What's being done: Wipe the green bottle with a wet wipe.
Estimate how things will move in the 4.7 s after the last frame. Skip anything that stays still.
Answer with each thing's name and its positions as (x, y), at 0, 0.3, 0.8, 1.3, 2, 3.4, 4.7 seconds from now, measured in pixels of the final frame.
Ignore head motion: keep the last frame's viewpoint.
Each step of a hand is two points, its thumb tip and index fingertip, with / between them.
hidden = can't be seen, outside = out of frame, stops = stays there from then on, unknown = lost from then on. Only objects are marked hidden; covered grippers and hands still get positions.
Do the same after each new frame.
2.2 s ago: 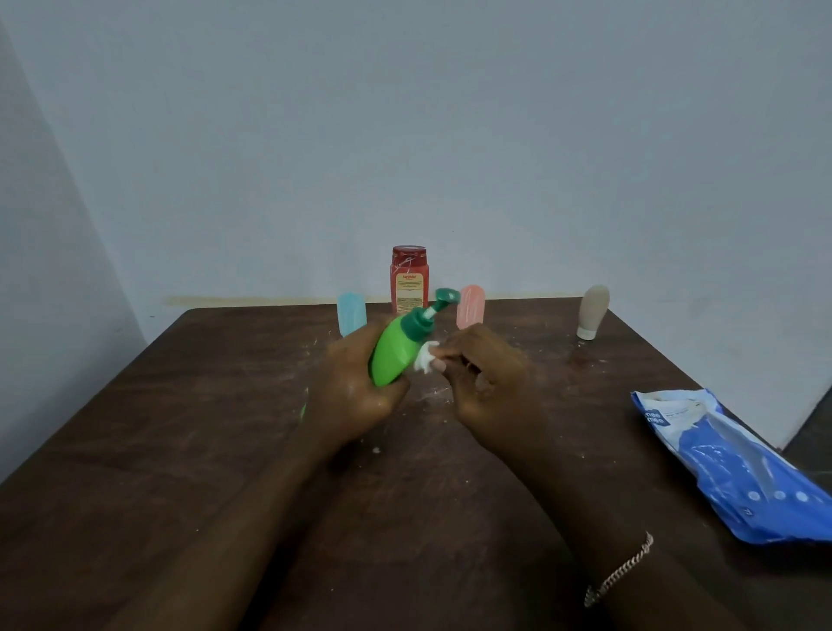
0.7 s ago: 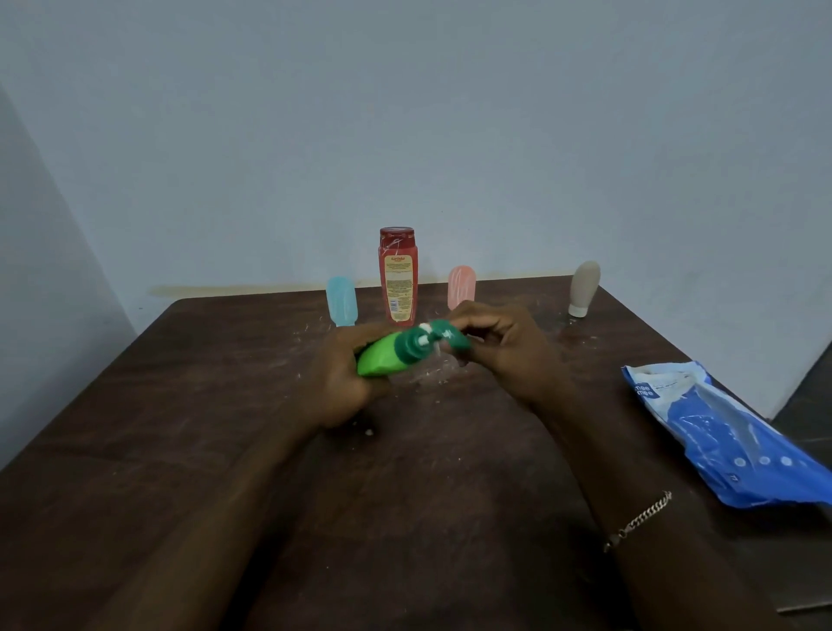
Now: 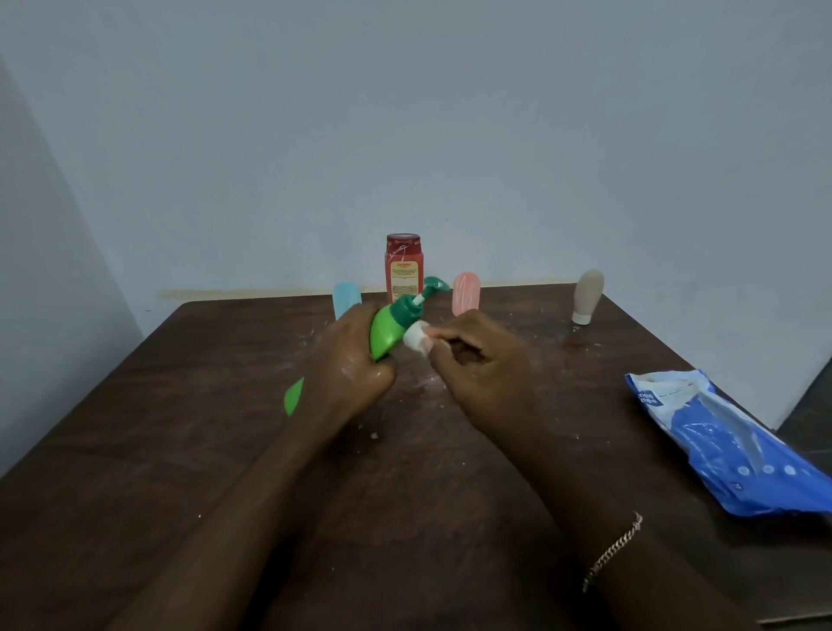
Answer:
green pump bottle: (374, 343) (337, 388) (343, 373) (378, 360) (373, 344) (358, 366) (358, 366)
white wet wipe: (417, 337) (415, 338) (426, 343) (441, 322) (441, 320) (446, 320) (459, 321)
left hand: (393, 356)/(392, 330) (410, 375)/(402, 350) (411, 389)/(405, 342) (410, 373)/(414, 341) (391, 356)/(392, 336) (383, 379)/(399, 342) (385, 379)/(399, 343)
right hand: (433, 338)/(432, 324) (434, 356)/(426, 332) (439, 339)/(438, 338) (450, 334)/(436, 323) (449, 330)/(451, 320) (467, 317)/(455, 302) (466, 319)/(460, 308)

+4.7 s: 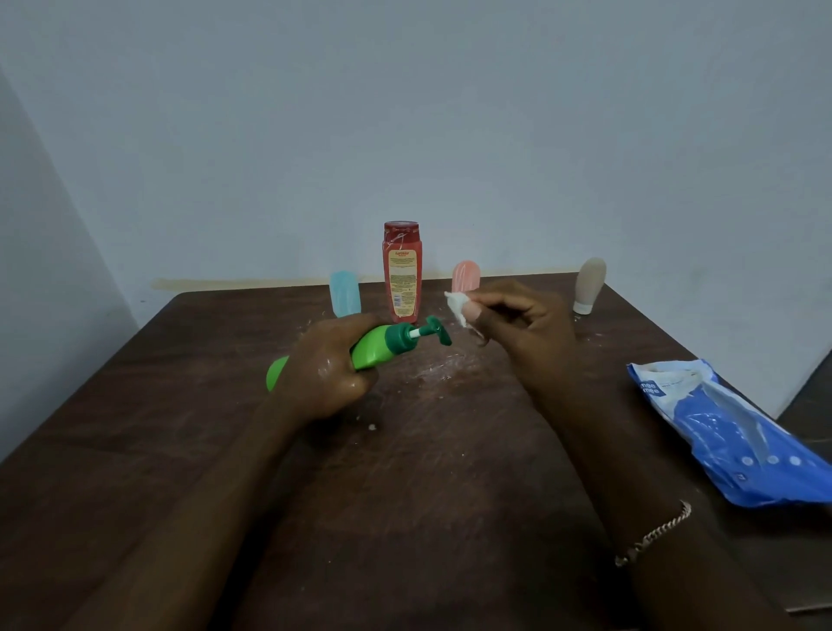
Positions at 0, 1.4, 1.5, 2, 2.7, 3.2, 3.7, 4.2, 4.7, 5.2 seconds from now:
green pump bottle: (354, 355) (358, 339) (358, 340) (350, 334) (348, 339) (353, 339) (359, 342) (348, 336) stops
white wet wipe: (458, 308) (455, 317) (449, 324) (451, 320) (428, 348) (432, 341) (438, 322) (433, 354) (435, 327) (437, 356)
left hand: (382, 369)/(396, 331) (402, 347)/(394, 301) (405, 348)/(382, 283) (283, 285)/(342, 313) (321, 305)/(328, 322) (326, 303)/(333, 319) (330, 306)/(338, 323) (323, 303)/(330, 317) stops
right hand: (466, 306)/(459, 294) (464, 315)/(463, 305) (457, 322)/(455, 313) (461, 321)/(462, 298) (435, 348)/(433, 334) (442, 341)/(436, 328) (452, 327)/(448, 311) (436, 354)/(431, 353) (441, 332)/(441, 321) (446, 356)/(442, 355)

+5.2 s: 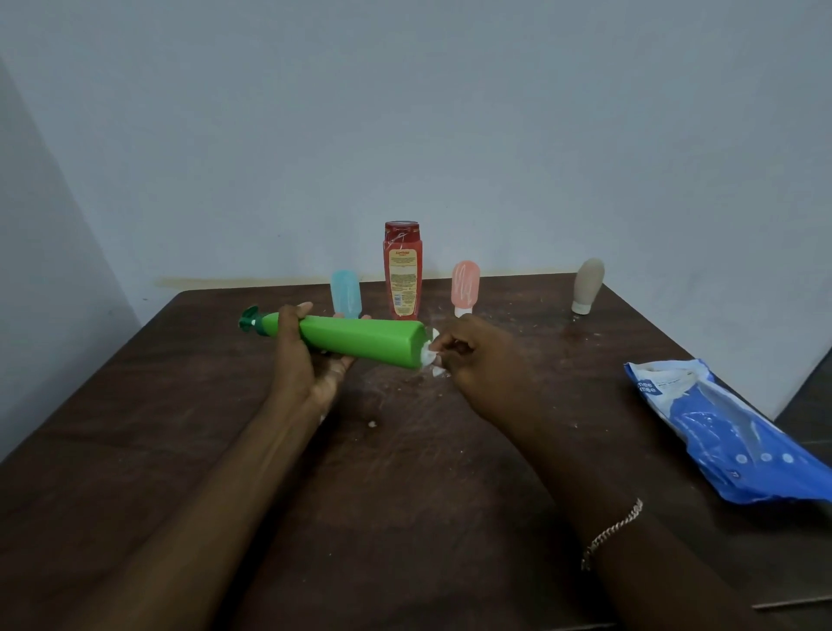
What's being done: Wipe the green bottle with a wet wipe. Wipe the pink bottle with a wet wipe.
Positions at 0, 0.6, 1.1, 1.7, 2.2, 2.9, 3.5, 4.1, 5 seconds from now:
green pump bottle: (348, 336) (448, 285) (543, 234) (541, 251) stops
white wet wipe: (433, 354) (546, 319) (567, 329) (562, 330) (558, 331) (549, 322) (543, 328) (503, 338) (438, 370)
small pink bottle with white cap: (464, 288) (464, 288) (464, 288) (464, 288) (464, 288) (464, 288) (465, 281) (455, 332) (433, 353)
left hand: (322, 304)/(326, 312) (443, 233)/(446, 229) (554, 211)/(543, 192) (547, 233)/(540, 218) (538, 234)/(530, 211) (480, 311)/(438, 289) (479, 305)/(445, 290) (449, 359)/(433, 339) (430, 370)/(417, 358)
right hand: (442, 354)/(438, 353) (556, 319)/(544, 327) (568, 337)/(567, 318) (566, 335)/(561, 324) (557, 336)/(554, 326) (547, 330)/(549, 314) (544, 332)/(541, 320) (509, 342)/(501, 327) (449, 372)/(437, 360)

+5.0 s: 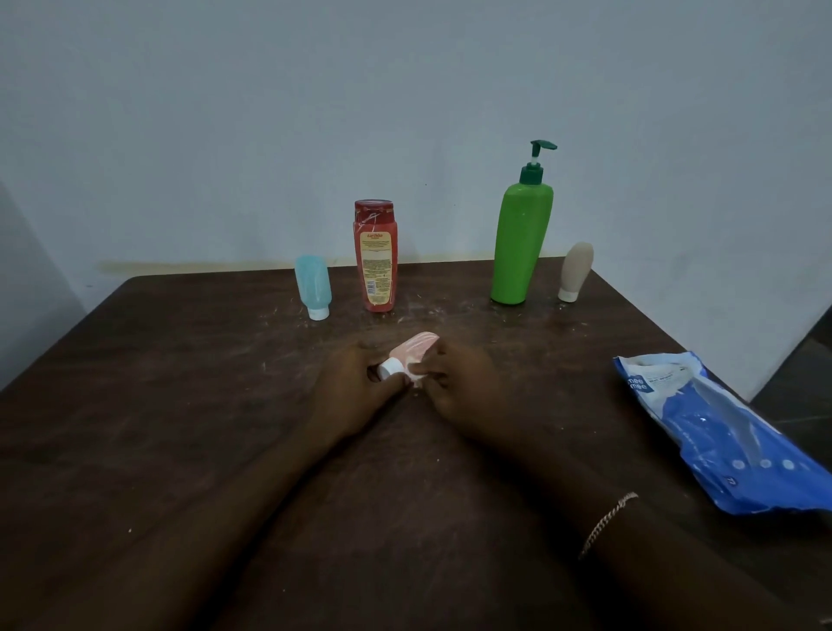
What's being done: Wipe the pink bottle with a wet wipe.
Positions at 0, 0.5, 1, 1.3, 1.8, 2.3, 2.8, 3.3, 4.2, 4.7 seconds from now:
white wet wipe: (415, 373) (431, 361) (430, 362) (435, 357) (433, 363) (455, 349) (439, 345) (409, 368) (414, 374) (422, 357)
small pink bottle with white cap: (410, 354) (411, 360) (410, 361) (412, 362) (414, 362) (424, 360) (420, 362) (412, 370) (415, 373) (418, 373)
left hand: (406, 373)/(392, 359) (406, 377)/(397, 359) (407, 376)/(398, 363) (409, 378)/(396, 365) (408, 383)/(392, 367) (413, 378)/(398, 358) (413, 382)/(401, 357) (418, 383)/(404, 363) stops
right hand: (426, 375)/(414, 362) (437, 358)/(429, 345) (428, 365)/(425, 351) (433, 357)/(431, 334) (436, 362)/(428, 345) (464, 346)/(454, 336) (448, 337)/(438, 325) (413, 363)/(403, 344) (414, 367)/(405, 349) (427, 365)/(420, 339)

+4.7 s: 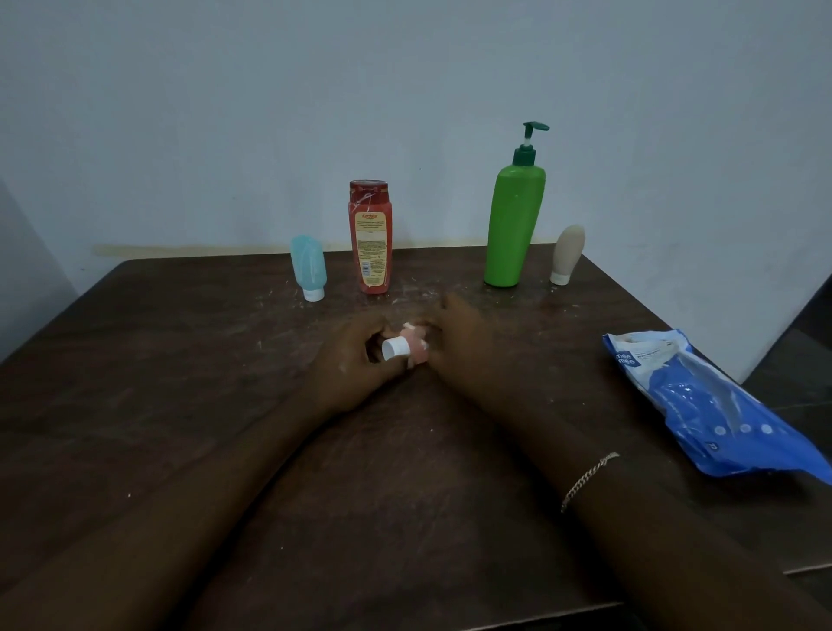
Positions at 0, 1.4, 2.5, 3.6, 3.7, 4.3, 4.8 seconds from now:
white wet wipe: (416, 333) (445, 339) (427, 341) (433, 344) (423, 336) (439, 349) (440, 348)
left hand: (412, 359)/(399, 343) (406, 343)/(397, 349) (402, 357)/(397, 334) (401, 359)/(398, 339) (403, 359)/(398, 339) (401, 363)/(395, 342) (413, 359)/(400, 327)
right hand: (421, 340)/(414, 315) (455, 335)/(446, 321) (429, 336)/(424, 317) (436, 338)/(432, 327) (428, 332)/(424, 321) (440, 346)/(438, 335) (438, 346)/(439, 339)

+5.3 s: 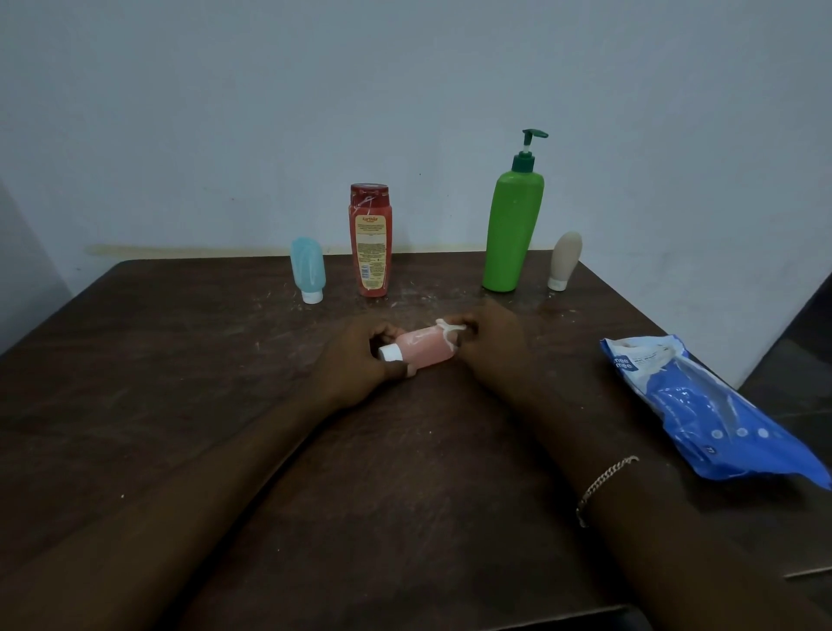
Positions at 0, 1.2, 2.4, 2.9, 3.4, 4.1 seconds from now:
white wet wipe: (449, 333) (412, 337) (445, 335) (442, 318) (407, 324) (417, 324)
small pink bottle with white cap: (420, 347) (409, 346) (410, 336) (404, 321) (403, 293) (393, 328)
left hand: (413, 368)/(406, 338) (413, 365)/(409, 330) (405, 357)/(397, 326) (398, 334)/(388, 299) (393, 317)/(383, 299) (393, 322)/(392, 304)
right hand: (454, 328)/(449, 310) (416, 331)/(409, 312) (446, 324)/(446, 313) (444, 315)/(443, 298) (412, 328)/(414, 320) (425, 324)/(421, 311)

